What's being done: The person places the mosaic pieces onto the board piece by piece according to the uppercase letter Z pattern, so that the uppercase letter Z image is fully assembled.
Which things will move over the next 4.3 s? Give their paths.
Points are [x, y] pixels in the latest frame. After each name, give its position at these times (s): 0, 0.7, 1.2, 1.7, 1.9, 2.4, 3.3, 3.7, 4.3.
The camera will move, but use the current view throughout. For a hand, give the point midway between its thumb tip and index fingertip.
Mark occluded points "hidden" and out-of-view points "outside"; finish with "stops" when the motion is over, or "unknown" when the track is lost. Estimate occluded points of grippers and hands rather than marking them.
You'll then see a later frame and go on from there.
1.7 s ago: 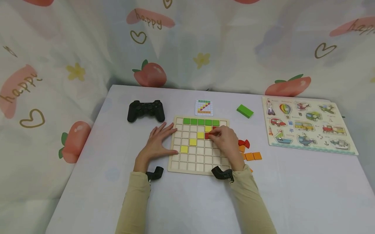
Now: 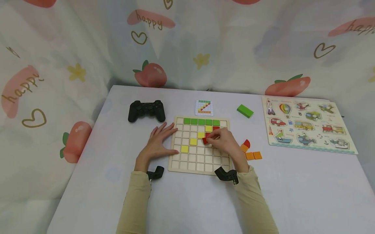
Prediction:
red quarter-circle mosaic piece: [247, 143] [247, 143] [247, 143] [247, 143] [247, 142] [240, 138] [194, 149] stops
right hand: [214, 139] [206, 143] [207, 143] [252, 138] [252, 143] [245, 134] [201, 147] [200, 147] [220, 138]

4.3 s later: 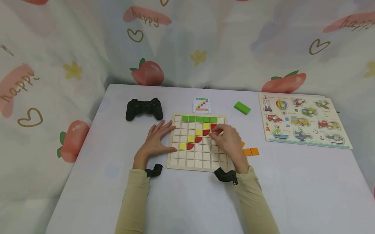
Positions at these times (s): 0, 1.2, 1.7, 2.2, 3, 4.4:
orange square mosaic piece: [242, 144] [208, 139] [184, 154] stops
orange square mosaic piece: [239, 153] [239, 153] [239, 153] [239, 153] [238, 153] [190, 154]
right hand: [218, 136] [214, 140] [191, 153] [188, 154] [244, 153] [197, 153]

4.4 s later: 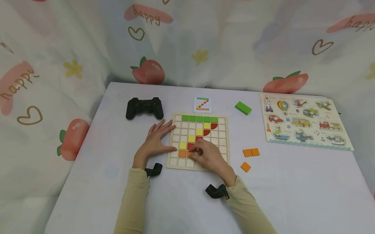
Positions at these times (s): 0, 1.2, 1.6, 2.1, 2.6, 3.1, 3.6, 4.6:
orange square mosaic piece: [247, 153] [237, 143] [199, 155] stops
orange square mosaic piece: [255, 152] [255, 152] [255, 152] [255, 152] [256, 154] [253, 151] [249, 143] hidden
right hand: [197, 153] [241, 144] [207, 153] [210, 150] [259, 151] [257, 150] [254, 143] unknown

